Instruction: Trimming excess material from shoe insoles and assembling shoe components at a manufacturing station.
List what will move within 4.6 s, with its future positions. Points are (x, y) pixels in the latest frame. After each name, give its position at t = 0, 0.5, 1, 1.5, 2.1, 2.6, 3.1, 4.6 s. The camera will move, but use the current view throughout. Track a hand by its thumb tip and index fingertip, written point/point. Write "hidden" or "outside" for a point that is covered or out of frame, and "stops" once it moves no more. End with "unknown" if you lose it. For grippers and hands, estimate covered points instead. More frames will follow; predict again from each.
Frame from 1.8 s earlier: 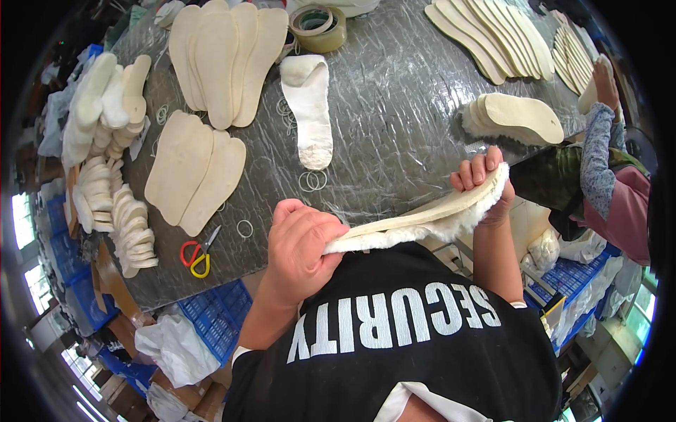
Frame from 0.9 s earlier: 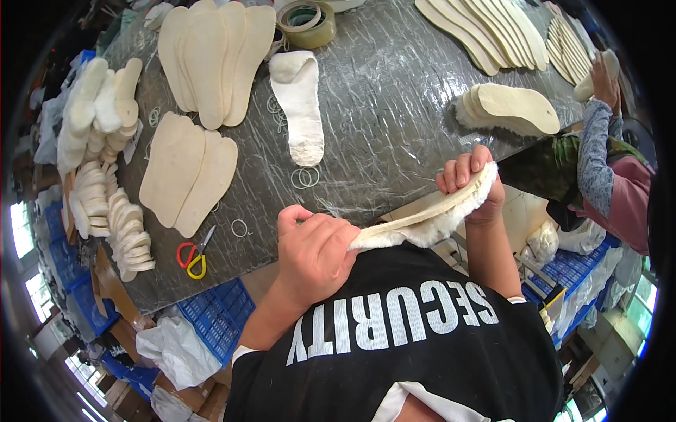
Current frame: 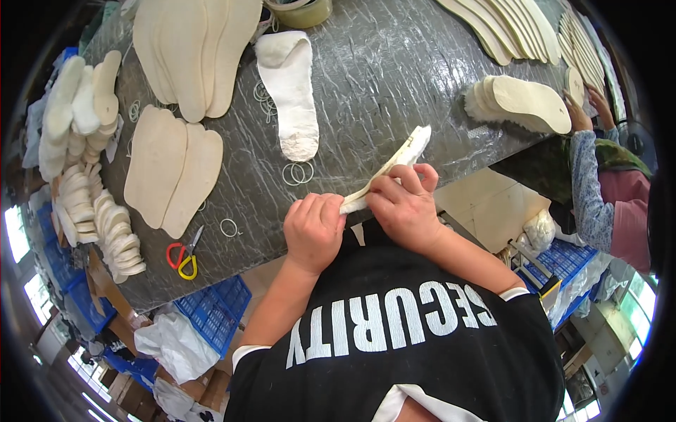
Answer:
left hand: (340, 214)/(339, 202) (339, 206)/(341, 192) (342, 205)/(350, 188) (346, 204)/(353, 187) (362, 200)/(363, 184) (359, 201)/(362, 189) (359, 198)/(361, 192) (382, 200)/(353, 114)
right hand: (377, 204)/(375, 202) (365, 201)/(365, 201) (365, 196)/(366, 194) (375, 193)/(376, 187) (373, 195)/(378, 190) (380, 188)/(387, 184) (392, 198)/(389, 180) (367, 190)/(368, 162)

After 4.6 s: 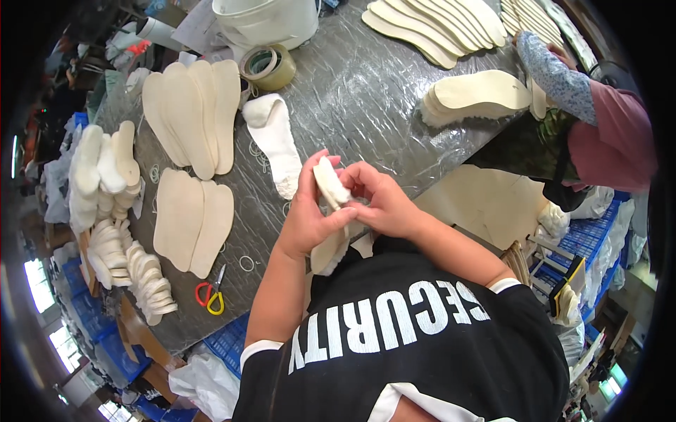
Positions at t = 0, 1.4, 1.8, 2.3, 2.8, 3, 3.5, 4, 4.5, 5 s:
cream insole with white fleece lining: (332, 211) (323, 222) (325, 209) (345, 191) (376, 178) (361, 184) (346, 167) (315, 158) (308, 198) (314, 217)
left hand: (355, 214)/(322, 152) (311, 187)/(306, 194) (284, 173)/(285, 176) (317, 182)/(305, 166) (366, 178)/(363, 141) (361, 165)/(373, 149) (319, 153)/(320, 137) (267, 143)/(261, 112) (270, 181)/(257, 168) (283, 199)/(273, 192)
right hand: (345, 210)/(341, 187) (335, 202)/(342, 203) (356, 200)/(342, 187) (376, 182)/(373, 166) (407, 161)/(406, 151) (404, 158)/(402, 145) (370, 141)/(350, 128) (328, 202)/(303, 135) (327, 235)/(294, 169) (340, 254)/(300, 195)

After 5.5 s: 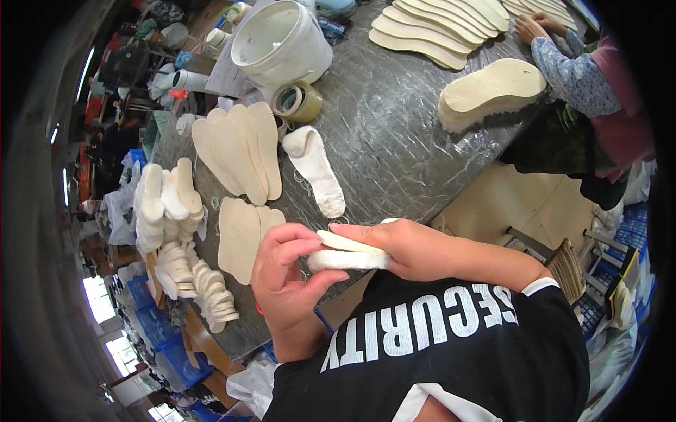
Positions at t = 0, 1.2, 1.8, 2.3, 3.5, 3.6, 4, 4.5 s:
cream insole with white fleece lining: (351, 254) (388, 274) (418, 250) (410, 243) (396, 223) stops
left hand: (341, 265)/(321, 249) (389, 319)/(337, 282) (413, 283)/(394, 266) (413, 278)/(397, 272) (384, 245)/(382, 231) (382, 244)/(379, 231) (378, 240)/(378, 230) (377, 241)/(381, 220)
right hand: (380, 259)/(331, 225) (406, 282)/(376, 270) (493, 217)/(480, 210) (489, 196)/(480, 198) (411, 234)/(408, 216) (411, 231)/(405, 217) (414, 222)/(410, 214) (409, 215)/(405, 212)

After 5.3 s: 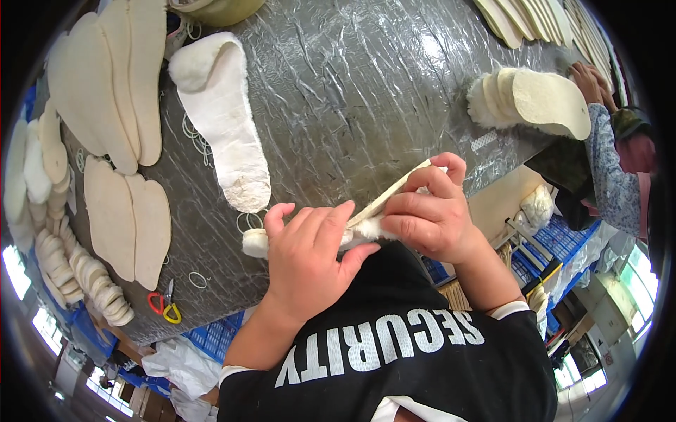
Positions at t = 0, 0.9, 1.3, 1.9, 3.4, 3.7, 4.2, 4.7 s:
cream insole with white fleece lining: (362, 222) (375, 223) (378, 226) (381, 228) (384, 226) (384, 227) (394, 230) (386, 228)
left hand: (350, 242)/(351, 216) (346, 240)/(363, 223) (355, 245)/(364, 229) (354, 246)/(370, 226) (363, 247)/(389, 243) (372, 256)/(384, 250) (360, 242)/(383, 235) (370, 232)/(374, 219)
right hand: (392, 229)/(391, 223) (394, 247)/(393, 250) (396, 248)/(392, 242) (398, 250)/(397, 256) (409, 250)/(417, 254) (412, 250)/(420, 257) (417, 244)/(427, 254) (405, 226)/(419, 230)

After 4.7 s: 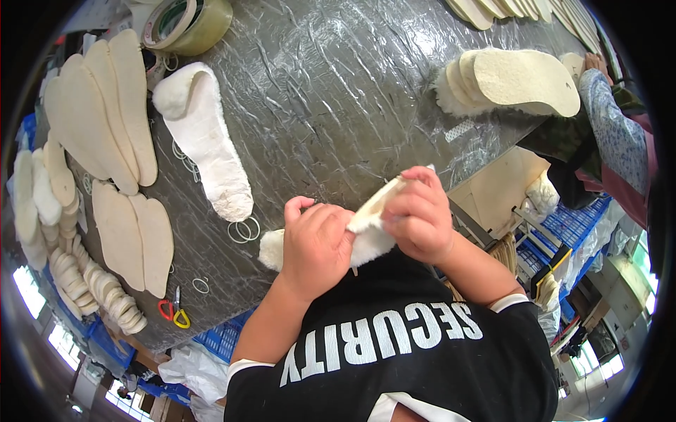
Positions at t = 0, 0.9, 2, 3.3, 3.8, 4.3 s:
cream insole with white fleece lining: (364, 227) (348, 208) (346, 215) (394, 202) (396, 227) (379, 246)
left hand: (351, 231)/(353, 218) (342, 246)/(344, 214) (331, 193)/(326, 191) (371, 235)/(360, 202) (358, 240)/(360, 243) (369, 259)/(340, 238)
right hand: (383, 223)/(396, 226) (372, 174)/(371, 179) (350, 185)/(356, 178) (393, 206)/(382, 167) (389, 235)/(399, 165) (393, 255)/(404, 189)

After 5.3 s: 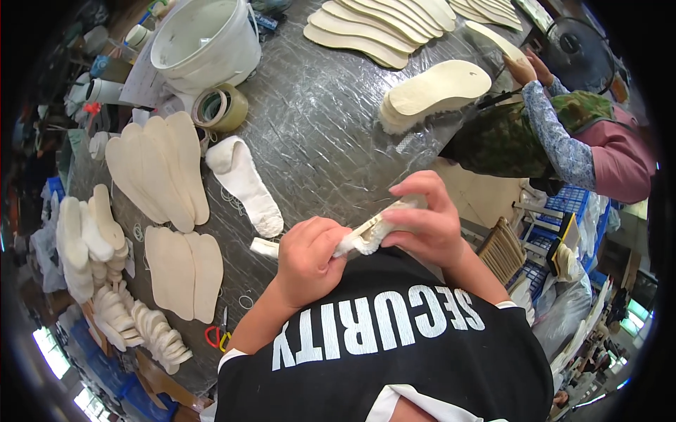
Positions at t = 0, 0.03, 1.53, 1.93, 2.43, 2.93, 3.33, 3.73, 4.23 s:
cream insole with white fleece lining: (357, 237) (358, 237) (369, 240) (369, 231) (375, 220) (360, 233) (357, 243) (364, 240) (378, 231)
left hand: (355, 243)/(346, 229) (353, 244)/(345, 230) (360, 254)/(363, 236) (353, 245)/(345, 224) (346, 238)/(357, 233) (336, 219)/(334, 220) (339, 241)/(332, 238) (340, 234)/(336, 230) (354, 253)/(352, 239)
right hand: (386, 242)/(394, 207) (384, 243)/(389, 212) (392, 246)/(405, 200) (379, 232)/(378, 217) (377, 218)/(378, 203) (367, 224)/(372, 209) (366, 245)/(359, 227) (363, 246)/(355, 229) (380, 227)/(381, 220)

